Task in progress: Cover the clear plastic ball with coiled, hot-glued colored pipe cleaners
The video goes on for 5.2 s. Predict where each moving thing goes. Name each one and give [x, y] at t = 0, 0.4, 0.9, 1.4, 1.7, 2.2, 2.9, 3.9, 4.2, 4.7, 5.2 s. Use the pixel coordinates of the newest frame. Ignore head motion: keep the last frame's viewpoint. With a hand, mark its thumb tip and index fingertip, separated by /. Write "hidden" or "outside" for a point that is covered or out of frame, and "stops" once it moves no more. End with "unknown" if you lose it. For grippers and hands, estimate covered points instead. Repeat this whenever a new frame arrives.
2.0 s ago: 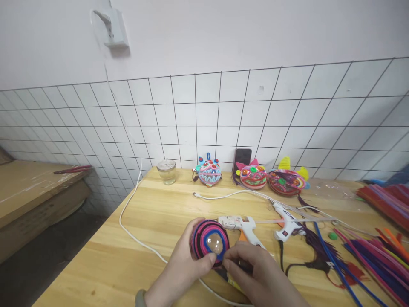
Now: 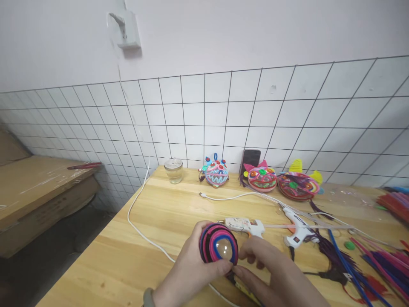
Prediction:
plastic ball wrapped in pipe cleaners: [219, 246] [222, 252] [222, 252] [213, 237] [213, 236] [213, 236] [214, 239] [216, 240] [217, 244] [217, 247] [219, 249]
blue pipe cleaner: [230, 263] [225, 269] [227, 269] [224, 256] [226, 256] [227, 256] [230, 259] [230, 261] [231, 265] [230, 268] [234, 276]
left hand: [233, 266]/[221, 230] [237, 281]/[226, 233] [240, 282]/[228, 234] [220, 258]/[211, 219] [220, 258]/[210, 218] [221, 250]/[211, 218] [223, 252]/[213, 221] [224, 255]/[216, 221] [206, 231]/[213, 221] [212, 235]/[214, 225] [211, 234]/[219, 229]
right hand: [237, 266]/[234, 265] [232, 275]/[222, 245] [235, 276]/[225, 244] [241, 267]/[230, 239] [240, 271]/[231, 260] [237, 264]/[225, 264] [241, 265]/[227, 262] [246, 270]/[231, 242] [239, 272]/[228, 229] [234, 272]/[221, 241] [240, 255]/[226, 236]

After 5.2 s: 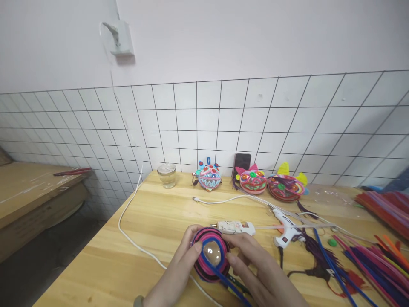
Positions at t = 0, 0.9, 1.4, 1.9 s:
plastic ball wrapped in pipe cleaners: [210, 253] [212, 253] [208, 245] [208, 249]
blue pipe cleaner: [224, 280] [226, 281] [220, 276] [237, 270]
left hand: [202, 239]/[210, 233] [219, 279]/[215, 235] [206, 252]/[203, 223] [210, 249]/[206, 228]
right hand: [230, 258]/[217, 240] [226, 248]/[221, 239] [225, 270]/[219, 248] [228, 274]/[220, 268]

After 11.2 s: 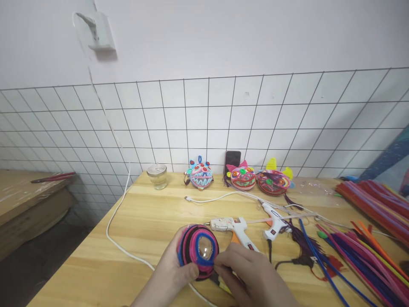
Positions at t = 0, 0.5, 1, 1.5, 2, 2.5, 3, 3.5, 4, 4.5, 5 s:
plastic ball wrapped in pipe cleaners: [199, 251] [199, 253] [201, 258] [201, 263] [203, 266] [204, 264] [204, 261] [204, 253] [205, 256] [210, 265] [198, 252]
blue pipe cleaner: [210, 263] [212, 264] [217, 264] [217, 266] [218, 263] [219, 275] [217, 281] [214, 270] [221, 285] [218, 284] [215, 282]
left hand: [201, 266]/[203, 229] [206, 262]/[196, 229] [209, 269]/[206, 238] [209, 273]/[206, 238] [210, 276]/[208, 245] [215, 295]/[205, 236] [217, 305]/[206, 236] [219, 283]/[207, 231] [215, 273]/[209, 234] [221, 287]/[222, 250] [203, 253]/[202, 230]
right hand: [219, 267]/[215, 272] [219, 267]/[215, 272] [227, 260]/[222, 272] [227, 263]/[225, 277] [223, 267]/[224, 281] [224, 277]/[220, 288] [228, 279]/[227, 282] [219, 271]/[228, 268] [224, 261]/[223, 252] [217, 261]/[213, 239] [230, 232]/[222, 229]

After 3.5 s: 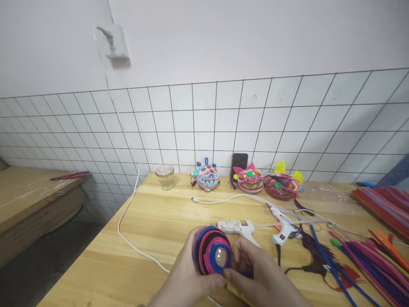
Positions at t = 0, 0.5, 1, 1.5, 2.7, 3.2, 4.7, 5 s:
plastic ball wrapped in pipe cleaners: [212, 252] [213, 256] [218, 265] [206, 251] [204, 248] [207, 248] [233, 230] [232, 233]
blue pipe cleaner: [222, 270] [229, 285] [226, 284] [223, 281] [234, 276] [248, 263] [280, 245] [271, 241]
left hand: [228, 283]/[215, 232] [223, 273]/[217, 235] [229, 287]/[230, 251] [211, 252]/[210, 230] [207, 248]/[205, 230] [217, 263]/[211, 230] [191, 226]/[192, 241] [201, 236]/[197, 240]
right hand: [227, 272]/[236, 269] [232, 262]/[231, 253] [225, 262]/[220, 240] [239, 233]/[230, 230] [221, 280]/[215, 274] [223, 259]/[224, 243] [245, 223]/[234, 221] [242, 229]/[231, 214]

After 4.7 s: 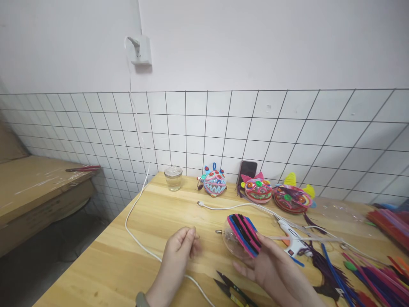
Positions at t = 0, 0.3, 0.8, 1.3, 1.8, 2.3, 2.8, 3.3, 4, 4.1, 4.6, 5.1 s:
plastic ball wrapped in pipe cleaners: [242, 237] [240, 241] [233, 247] [229, 257] [224, 259] [222, 264] [227, 251] [218, 252] [216, 254] [215, 253] [214, 254] [193, 228]
blue pipe cleaner: [291, 258] [281, 254] [271, 265] [250, 287] [239, 292] [238, 295] [268, 280] [248, 288] [249, 265] [249, 265] [248, 263] [216, 266]
left hand: [200, 228]/[200, 244] [209, 240]/[205, 244] [199, 230]/[201, 226] [199, 230]/[199, 234] [205, 248]/[206, 225] [211, 249]/[215, 232] [222, 276]/[212, 226] [218, 256]/[206, 221] [214, 243]/[216, 238] [213, 241]/[216, 238] [218, 248]/[217, 236] [190, 230]/[187, 212]
right hand: [254, 232]/[243, 228] [251, 237]/[239, 222] [244, 258]/[245, 217] [235, 278]/[248, 225] [229, 277]/[242, 233] [225, 284]/[236, 236] [237, 267]/[243, 224] [227, 273]/[236, 227] [232, 260]/[226, 264] [232, 260]/[226, 265] [231, 259]/[227, 263] [260, 234]/[264, 246]

